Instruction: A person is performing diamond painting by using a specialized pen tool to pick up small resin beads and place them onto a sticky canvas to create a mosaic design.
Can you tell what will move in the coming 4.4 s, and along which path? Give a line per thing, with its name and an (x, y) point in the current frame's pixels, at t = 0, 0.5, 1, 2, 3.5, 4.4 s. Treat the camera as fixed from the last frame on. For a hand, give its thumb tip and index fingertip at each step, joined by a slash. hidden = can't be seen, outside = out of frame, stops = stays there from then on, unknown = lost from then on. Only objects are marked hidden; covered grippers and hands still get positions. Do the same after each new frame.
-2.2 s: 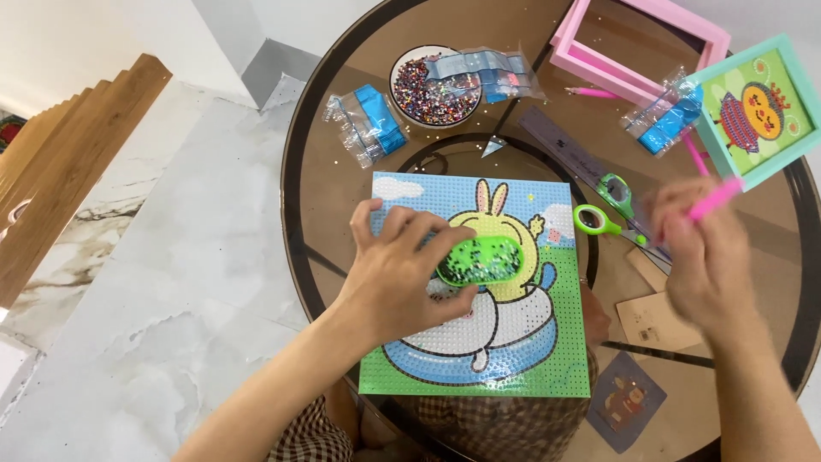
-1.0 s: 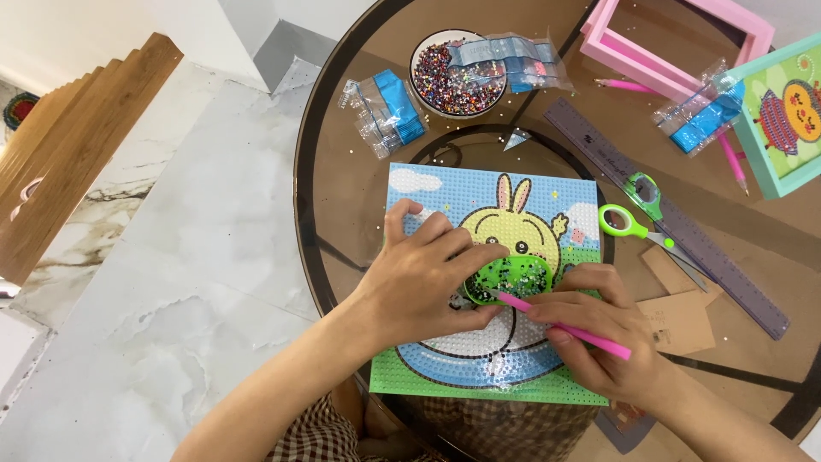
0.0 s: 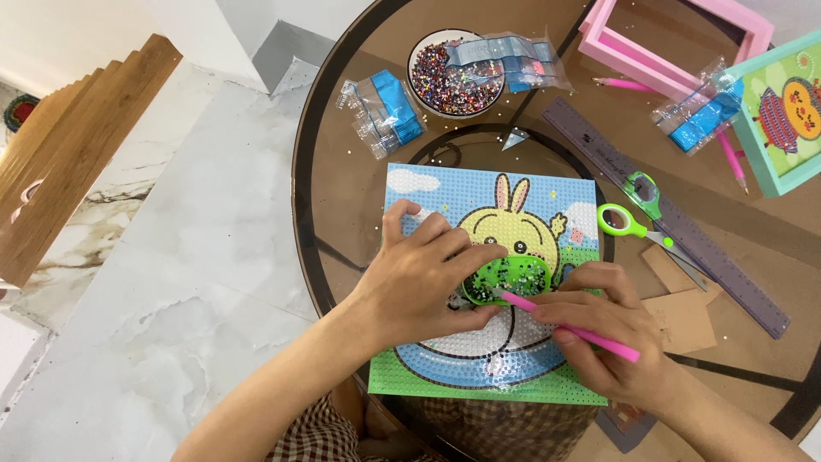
pink diamond painting pen: (568, 327) (633, 310) (614, 312) (618, 312) (651, 254) (722, 212)
green bead tray: (505, 280) (498, 259) (499, 259) (497, 254) (474, 222) (498, 265)
translucent purple ruler: (667, 217) (667, 217) (667, 217) (667, 217) (644, 275) (683, 234)
left hand: (499, 307)/(498, 252) (494, 285)/(485, 234) (492, 286)/(486, 233) (490, 283)/(485, 230) (492, 301)/(510, 299) (496, 292)/(487, 237)
right hand: (557, 332)/(534, 312) (619, 305)/(593, 309) (603, 306)/(578, 309) (596, 312)/(570, 313) (609, 268)/(648, 268) (715, 186)/(706, 201)

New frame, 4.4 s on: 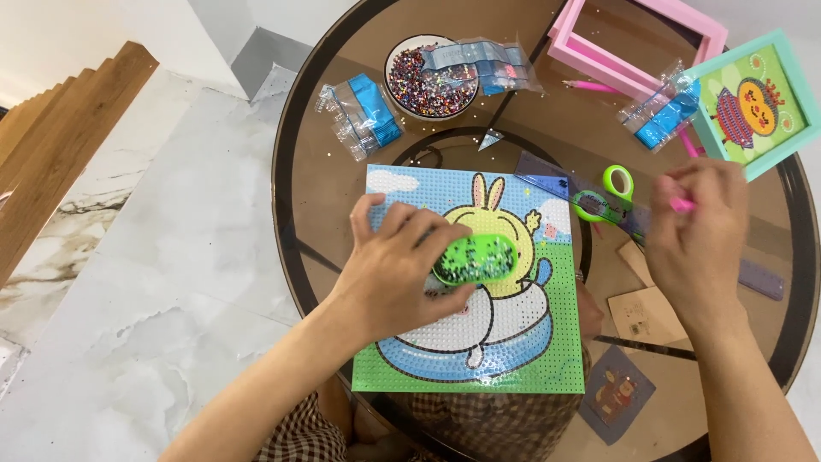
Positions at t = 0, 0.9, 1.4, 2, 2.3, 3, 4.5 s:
pink diamond painting pen: (681, 204) (546, 338) (539, 336) (535, 333) (535, 334) (535, 334) (537, 327)
green bead tray: (476, 259) (485, 279) stops
left hand: (475, 286)/(465, 233) (477, 303)/(477, 253) stops
right hand: (674, 180)/(667, 194) (496, 327)/(485, 312) (497, 328)/(479, 312) (496, 326)/(480, 307) (496, 324)/(479, 308) (495, 324)/(479, 308) (499, 317)/(484, 298)

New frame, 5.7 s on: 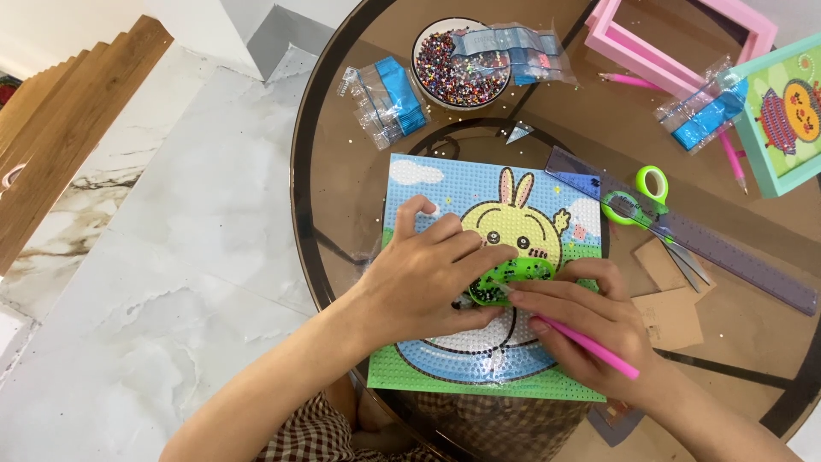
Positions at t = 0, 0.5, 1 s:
pink diamond painting pen: (573, 335) (643, 258) (633, 253)
right hand: (531, 320)/(516, 298) (601, 245)/(580, 235) (593, 242)/(576, 230)

